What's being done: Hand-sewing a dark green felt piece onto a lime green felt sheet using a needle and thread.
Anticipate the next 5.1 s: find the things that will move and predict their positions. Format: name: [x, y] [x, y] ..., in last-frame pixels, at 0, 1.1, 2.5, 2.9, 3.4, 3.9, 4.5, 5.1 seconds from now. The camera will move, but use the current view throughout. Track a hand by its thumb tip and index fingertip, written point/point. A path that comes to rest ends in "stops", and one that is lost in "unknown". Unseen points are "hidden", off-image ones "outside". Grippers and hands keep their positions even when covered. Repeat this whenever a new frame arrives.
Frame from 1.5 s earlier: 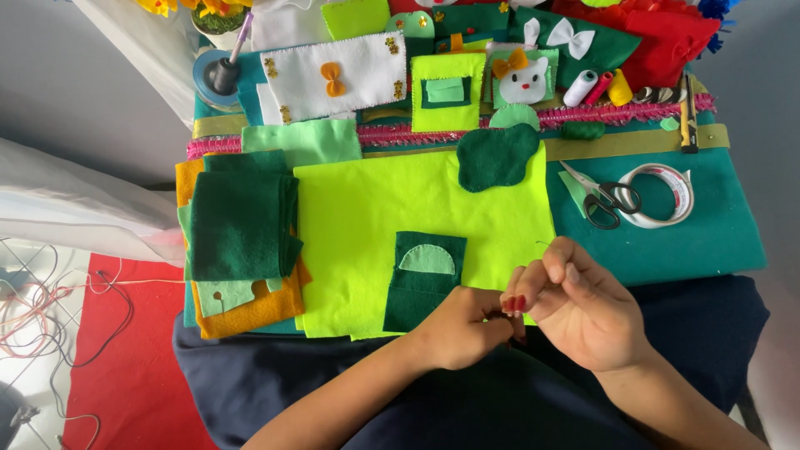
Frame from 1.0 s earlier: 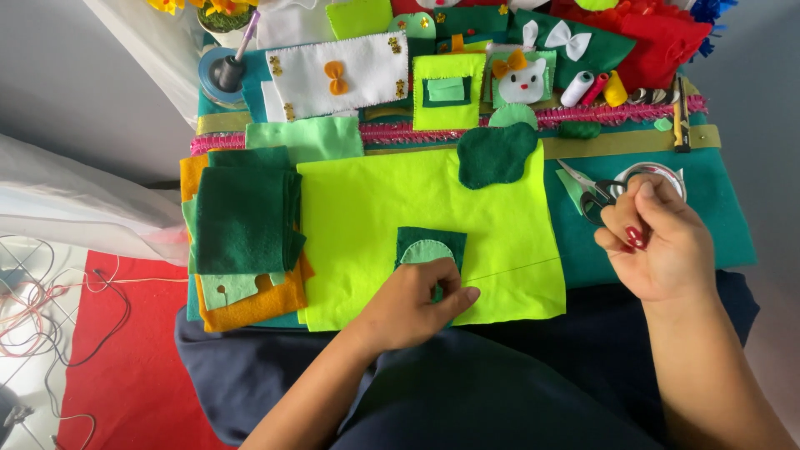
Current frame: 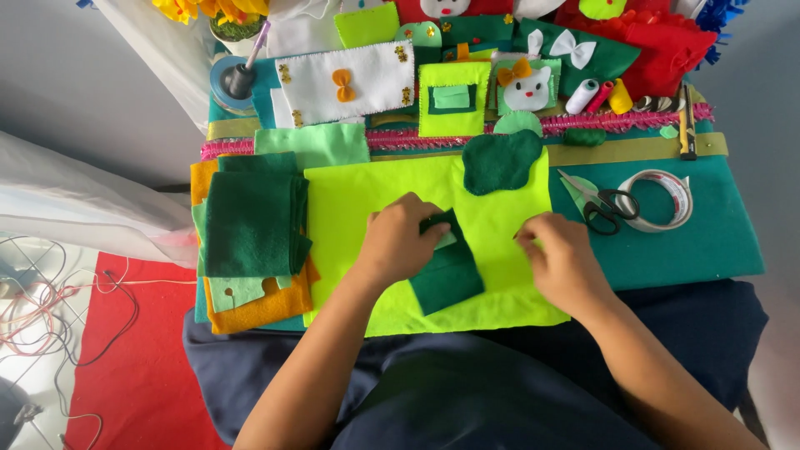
dark green felt pouch with mint flap: [441, 262] [492, 226] [518, 213] [492, 198] [505, 211] [480, 190] [534, 229] [532, 226]
sewing needle with green thread: [516, 236] [511, 251] [530, 263] [524, 263] [526, 258] [513, 248] [517, 278] [519, 282]
left hand: [440, 228]/[439, 221] [450, 219]/[471, 203] [514, 254]/[507, 206] [506, 246]/[482, 197] [456, 259]/[446, 214] [463, 232]/[454, 190] [512, 282]/[523, 247] [500, 277]/[524, 263]
right hand: [521, 238]/[518, 242] [526, 250]/[514, 249] [535, 264]/[541, 263] [532, 269]/[535, 262] [542, 257]/[532, 253] [516, 253]/[516, 247] [528, 283]/[520, 273] [531, 290]/[530, 285]

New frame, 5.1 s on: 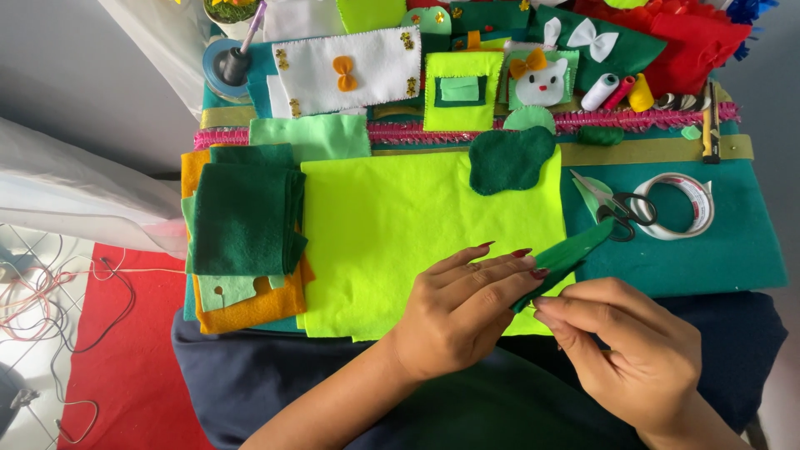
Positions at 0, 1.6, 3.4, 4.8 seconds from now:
dark green felt pouch with mint flap: [558, 259] [531, 290] [527, 379] [531, 354]
sewing needle with green thread: [530, 302] [535, 291] hidden [575, 288]
left hand: [510, 295]/[536, 281] [518, 281]/[525, 279] [523, 338]/[546, 322] [521, 323]/[527, 317]
right hand: [542, 311]/[541, 306] [555, 295]/[548, 292] outside [587, 308]/[586, 295]

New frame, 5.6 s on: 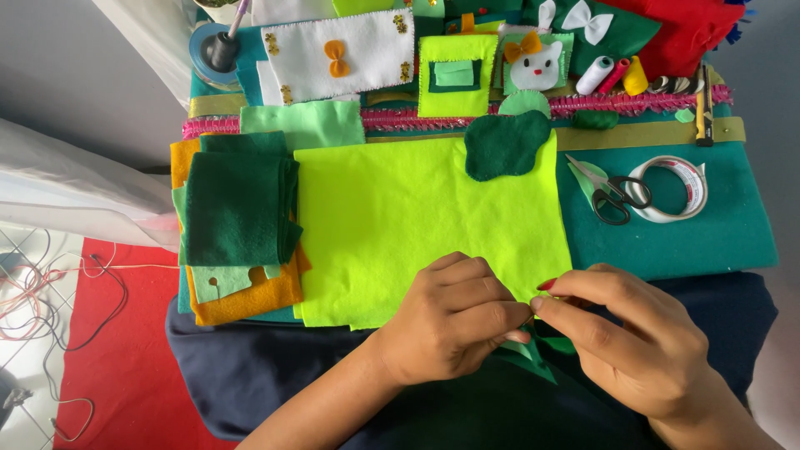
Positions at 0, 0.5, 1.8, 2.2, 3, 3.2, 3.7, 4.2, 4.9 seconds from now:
dark green felt pouch with mint flap: [528, 352] [522, 370] [525, 298] [507, 272] [471, 246] [483, 238] [487, 258] [479, 302] [460, 278]
sewing needle with green thread: [532, 309] [531, 318] [520, 293] [503, 407] [478, 440] [497, 376] [503, 306] [512, 290] [741, 313]
left hand: [530, 332]/[526, 314] [525, 339]/[530, 329] [520, 301]/[515, 299] [489, 270]/[492, 263] [433, 245]/[448, 228] [449, 264]/[467, 253] [470, 281]/[480, 278] [467, 272]/[477, 271] [446, 253]/[449, 254]
right hand: [555, 300]/[538, 305] [553, 302]/[537, 307] [528, 312]/[520, 310] [522, 436]/[509, 437] outside [505, 371]/[498, 377] [516, 314]/[520, 304] [543, 295]/[522, 286] [765, 326]/[761, 368]

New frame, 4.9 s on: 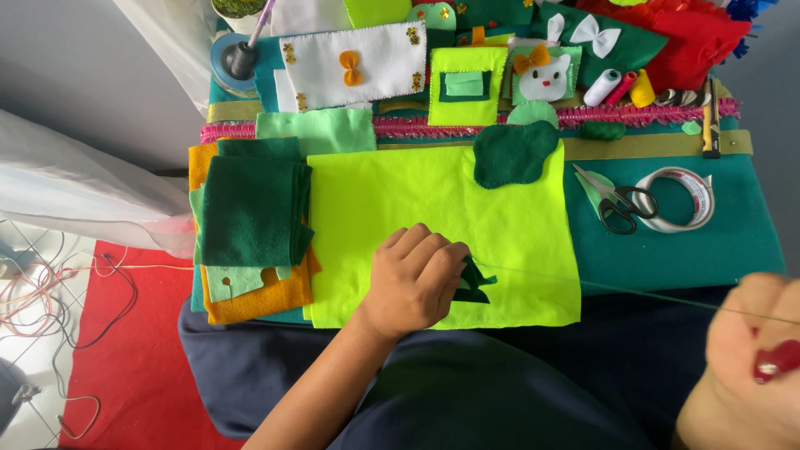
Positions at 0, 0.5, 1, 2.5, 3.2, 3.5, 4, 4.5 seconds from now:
dark green felt pouch with mint flap: [470, 280] [479, 255] [512, 239] [528, 249] [530, 320] [524, 318] [507, 323] [501, 320]
sewing needle with green thread: [750, 319] [636, 324] [525, 329] [507, 281] [524, 310] [527, 270] [532, 256] [518, 272]
left hand: [456, 255]/[459, 255] [470, 239]/[472, 229] [488, 243]/[497, 229] [502, 274]/[512, 256] [522, 302]/[522, 297] [521, 294]/[526, 293] [507, 281]/[521, 282] [503, 272]/[505, 276]
right hand: [774, 332]/[770, 374] outside [550, 335]/[543, 339] [515, 284]/[521, 285] [523, 289]/[521, 287] [538, 259]/[534, 272] [555, 240]/[550, 234] [535, 281]/[532, 275]

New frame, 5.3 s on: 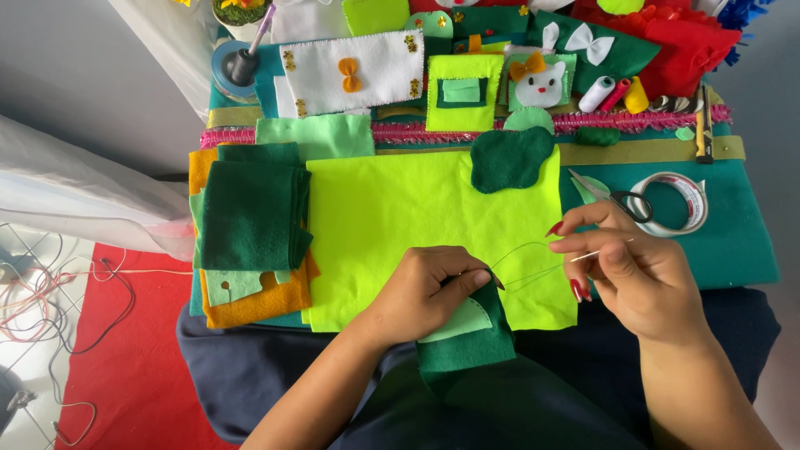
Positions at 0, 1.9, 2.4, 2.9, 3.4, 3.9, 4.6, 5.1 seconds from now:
dark green felt pouch with mint flap: [466, 330] [455, 319] [471, 286] [496, 244] [523, 235] [524, 236] stops
sewing needle with green thread: [585, 256] hidden hidden hidden [503, 260] [502, 267] [503, 287] [512, 299]
left hand: [487, 276]/[493, 280] [473, 272]/[478, 229] [477, 257]/[487, 232] [483, 237]/[487, 227] [494, 261]/[498, 244] [494, 264]/[496, 237] [485, 261]/[492, 252] [499, 272]/[499, 268]
right hand: [608, 251]/[563, 249] outside unknown

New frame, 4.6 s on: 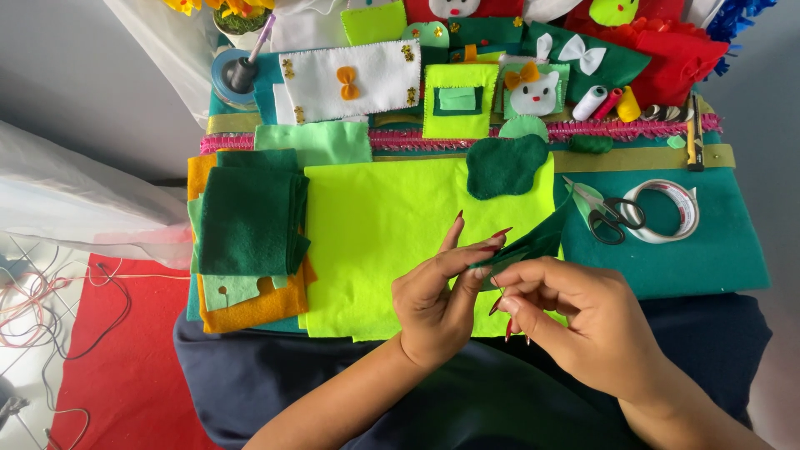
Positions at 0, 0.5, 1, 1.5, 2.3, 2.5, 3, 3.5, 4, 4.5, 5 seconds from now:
dark green felt pouch with mint flap: [520, 247] [520, 247] [526, 251] [529, 254] [520, 313] [528, 327] [509, 338] [499, 326] [496, 308] [499, 305] [512, 270]
sewing needle with green thread: [501, 291] [509, 304] [514, 315] [502, 312] [517, 296] [636, 233] [632, 263] [519, 299] [626, 261] hidden hidden
left hand: [484, 265]/[490, 257] [498, 277]/[497, 273] [495, 288]/[500, 284] [498, 291]/[499, 286] [509, 302]/[520, 301] [515, 311]/[526, 305] [506, 301]/[515, 292] [496, 286]/[506, 278] [496, 283]/[503, 282] [495, 261]/[502, 262] [486, 259]/[486, 254]
right hand: [506, 307]/[497, 287] [518, 318]/[502, 304] [520, 326]/[505, 318] [510, 323]/[503, 323] [525, 295]/[522, 293] [620, 238]/[610, 242] [660, 257]/[647, 252] [532, 306]/[528, 298] [641, 260]/[612, 257] unknown

